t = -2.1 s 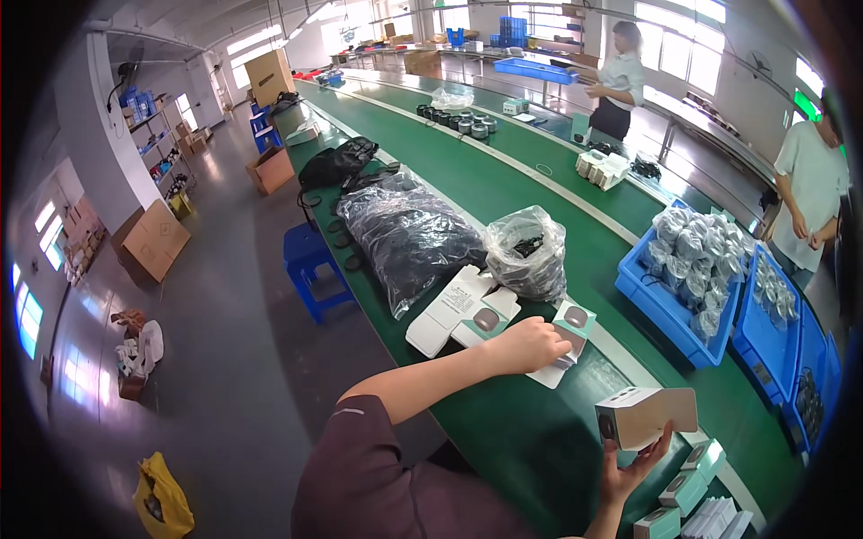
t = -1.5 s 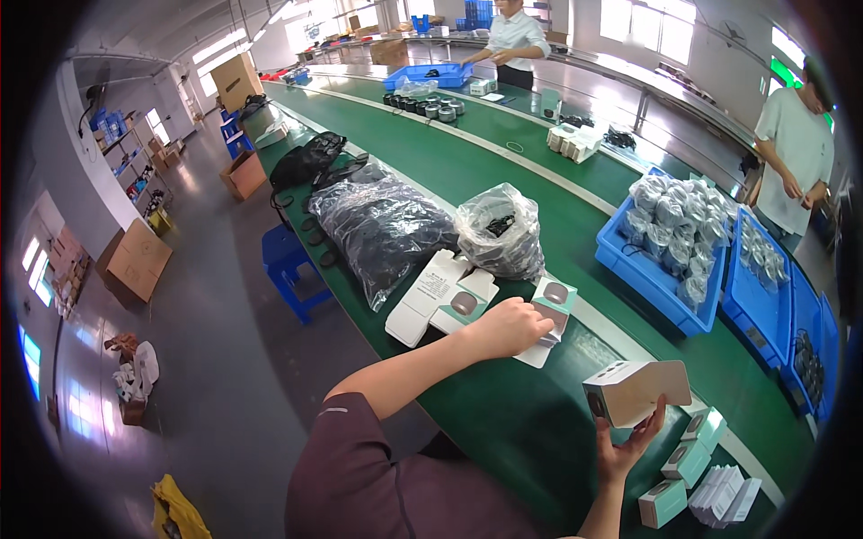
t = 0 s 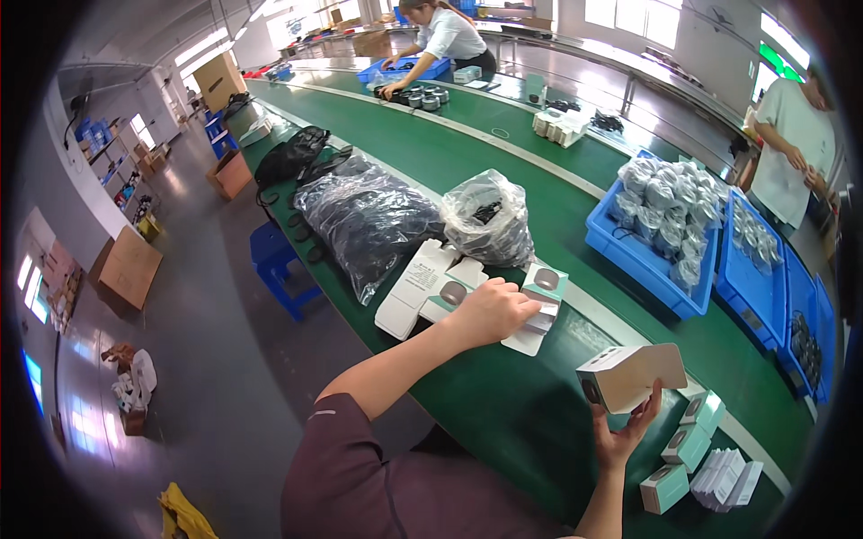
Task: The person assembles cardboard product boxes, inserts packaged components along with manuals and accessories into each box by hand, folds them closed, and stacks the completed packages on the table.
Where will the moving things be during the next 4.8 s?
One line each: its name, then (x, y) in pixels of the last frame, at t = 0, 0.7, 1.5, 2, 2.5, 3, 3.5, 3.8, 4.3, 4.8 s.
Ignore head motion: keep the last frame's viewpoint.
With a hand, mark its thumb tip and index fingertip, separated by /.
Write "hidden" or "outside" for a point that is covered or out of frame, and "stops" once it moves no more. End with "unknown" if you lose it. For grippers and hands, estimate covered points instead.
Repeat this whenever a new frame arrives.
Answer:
mint-green product box: (623, 379) (598, 376) (586, 381) (588, 377) (591, 373) (595, 369) (592, 373) (594, 372) (598, 372) (616, 369)
folded white manual: (541, 310) (566, 319) (573, 382) (581, 381) (589, 380) (592, 377) (592, 379) (594, 378) (594, 377) hidden
plastic-wrapped round speaker: (685, 274) (685, 274) (685, 274) (685, 274) (685, 274) (685, 274) (673, 280) (684, 286) (688, 270) (604, 363)
left hand: (520, 316)/(530, 311) (536, 317)/(548, 308) (553, 395)/(551, 395) (572, 337)/(578, 332) (561, 217)/(555, 213) (666, 269)/(662, 253) (690, 277)/(662, 269) (690, 300)/(677, 262) (671, 284)/(689, 250) (586, 381)/(609, 328)
right hand: (595, 408)/(659, 379) (574, 410)/(627, 372) (570, 415)/(615, 371) unknown

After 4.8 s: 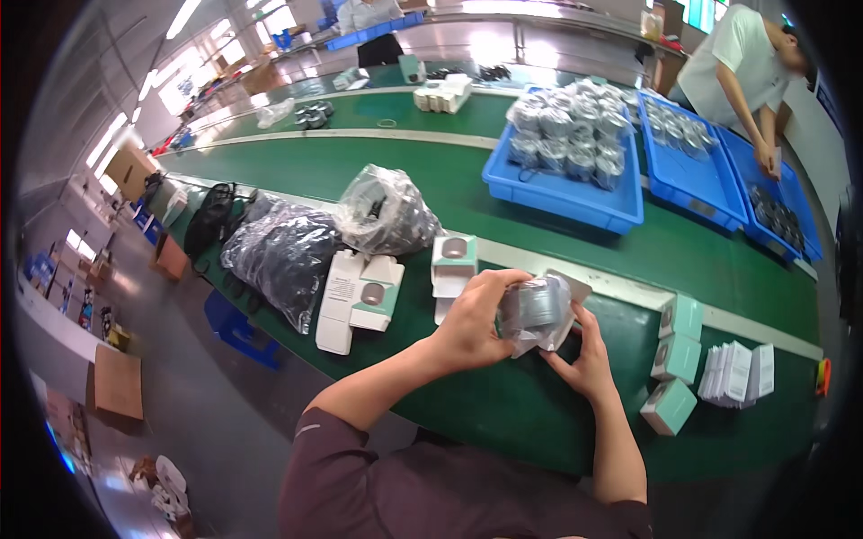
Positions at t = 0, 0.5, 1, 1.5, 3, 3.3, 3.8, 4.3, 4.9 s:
plastic-wrapped round speaker: (534, 310) (545, 326) (551, 332) (555, 326) (562, 324) (559, 324) (555, 322) (553, 324) (548, 321)
small black cable: hidden hidden hidden hidden hidden hidden (386, 195) (366, 180) (508, 285)
left hand: (525, 332)/(525, 273) (528, 346)/(539, 300) (548, 329)/(539, 307) (542, 333)/(540, 316) (406, 201)/(401, 192) (403, 195)/(401, 193) (386, 199)/(384, 189) (373, 188)/(374, 185) (511, 291)/(519, 276)
right hand: (545, 353)/(574, 301) (544, 354)/(569, 301) (546, 359)/(568, 307) (549, 354)/(573, 301) (571, 332)/(594, 291) (569, 335)/(592, 293) (562, 339)/(585, 298) (558, 342)/(584, 301) (550, 342)/(575, 304)

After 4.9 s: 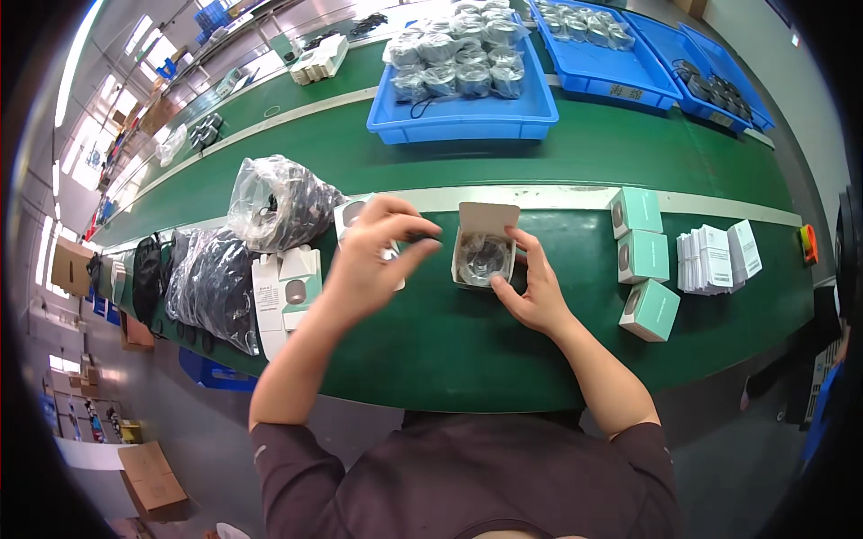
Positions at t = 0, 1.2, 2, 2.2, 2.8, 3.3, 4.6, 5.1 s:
mint-green product box: (484, 251) (497, 245) (493, 245) (497, 241) (511, 233) (510, 233) (523, 258) (507, 257)
plastic-wrapped round speaker: (483, 259) (503, 264) (498, 260) (510, 260) (511, 252) (512, 247) hidden hidden
small black cable: (419, 236) hidden (500, 226) hidden hidden hidden hidden hidden
left hand: (424, 242)/(428, 223) (501, 248)/(512, 236) (500, 233)/(490, 229) (511, 245)/(505, 240) (508, 253)/(509, 244) (504, 274)/(477, 222) (504, 279)/(495, 251) (495, 282)/(492, 264)
right hand: (495, 279)/(509, 231) (499, 275)/(516, 222) (497, 278)/(514, 223) (498, 278)/(516, 222) (507, 276)/(525, 220) (521, 264)/(537, 214) (528, 273)/(532, 226) (520, 276)/(510, 247)

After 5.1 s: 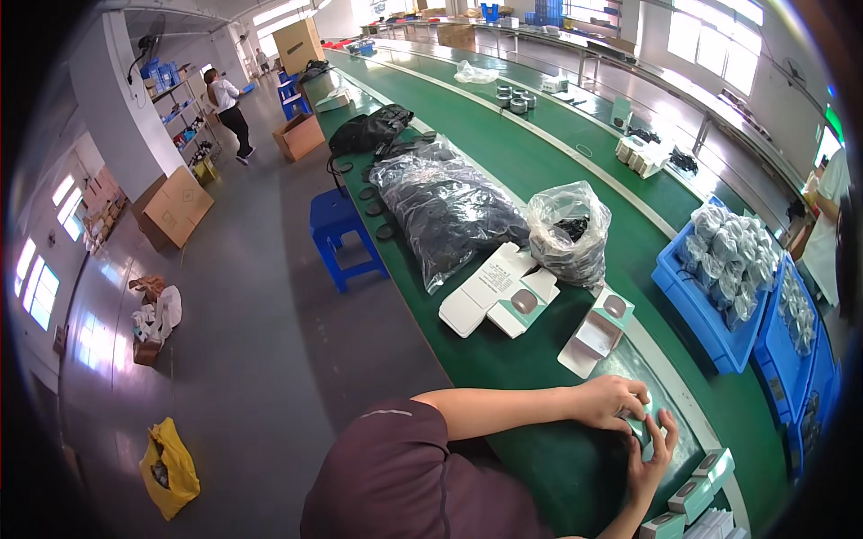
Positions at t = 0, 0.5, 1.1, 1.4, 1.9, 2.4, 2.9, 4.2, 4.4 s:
mint-green product box: (643, 423) (643, 416) (640, 418) (639, 419) (658, 447) (730, 466) stops
left hand: (624, 431)/(635, 419) (621, 430)/(637, 420) (620, 428)/(635, 422) (614, 429)/(632, 421) (600, 427)/(633, 401) (603, 425)/(626, 408) (610, 431)/(628, 416) (583, 342)/(584, 328) (545, 308)/(541, 286)
right hand: (633, 441)/(649, 419) (637, 441)/(647, 415) (630, 441)/(647, 414) (618, 441)/(653, 412) (630, 461)/(678, 445) (718, 463)/(739, 481) (708, 483)/(740, 489) (687, 490)/(706, 483) (668, 465)/(688, 455)

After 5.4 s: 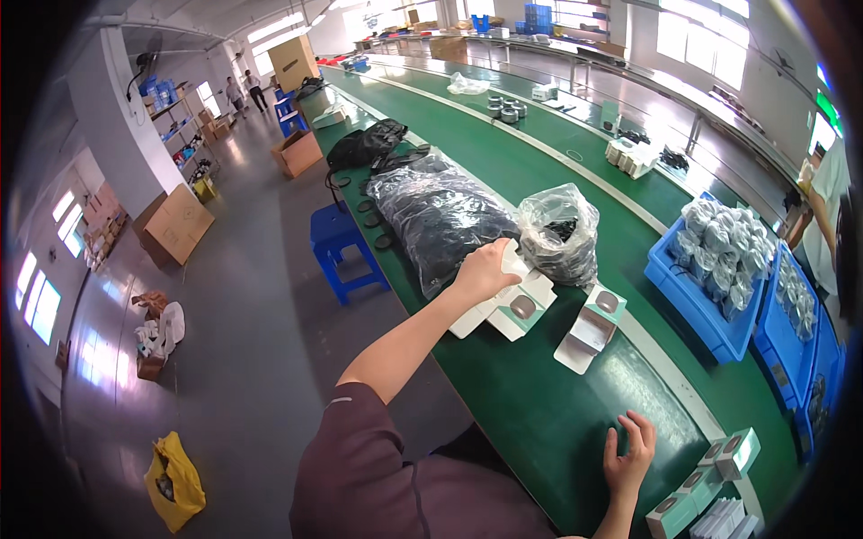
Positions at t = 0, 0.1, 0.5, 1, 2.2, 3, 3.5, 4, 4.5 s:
mint-green product box: (504, 296) (501, 296) (596, 376) (658, 430) (648, 421) (665, 421) (654, 434) stops
left hand: (515, 280)/(505, 242) (513, 272)/(505, 244) (605, 350)/(616, 316) (666, 404)/(681, 374) (506, 211)/(506, 201) (660, 426)/(676, 386) (653, 435)/(663, 418) (642, 429)/(639, 424) (637, 451)/(677, 404)
right hand: (613, 434)/(622, 422) (613, 433)/(621, 420) (626, 437)/(655, 406) (666, 451)/(692, 425) (659, 433)/(680, 416) (637, 437)/(694, 418) (633, 440)/(684, 428) (628, 442)/(651, 435) (636, 444)/(690, 414)

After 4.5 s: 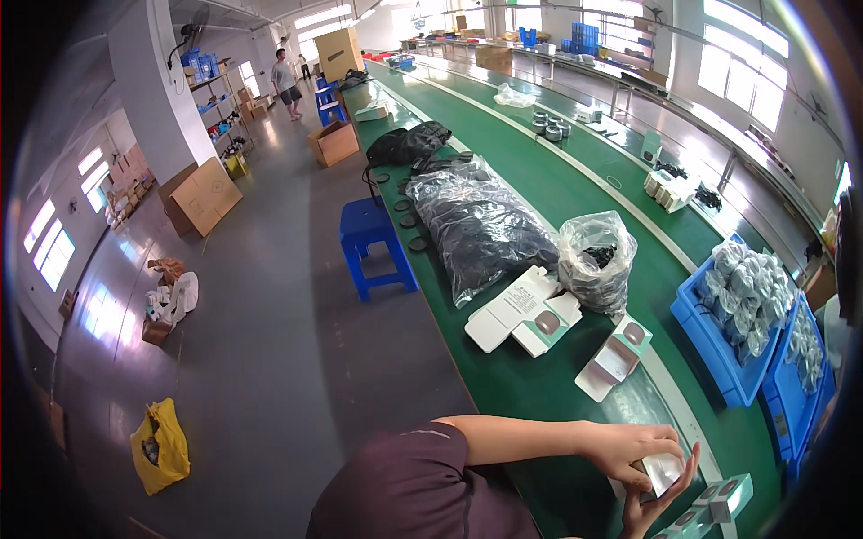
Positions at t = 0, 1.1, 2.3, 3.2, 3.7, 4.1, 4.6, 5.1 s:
mint-green product box: (658, 474) (677, 451) (650, 442) (641, 440) stops
folded white manual: hidden (620, 357) (611, 360) (641, 442) (649, 441) (665, 445) (651, 445) (639, 444)
left hand: (642, 485)/(687, 443) (604, 385)/(612, 369) (596, 351)/(599, 349) (616, 446)/(616, 444) (642, 429)/(645, 432) (640, 441)/(647, 440) (616, 448)/(615, 450) (711, 310)/(711, 296)
right hand: (641, 478)/(697, 455) (653, 468)/(705, 456) (620, 465)/(678, 442) (609, 465)/(667, 439) stops

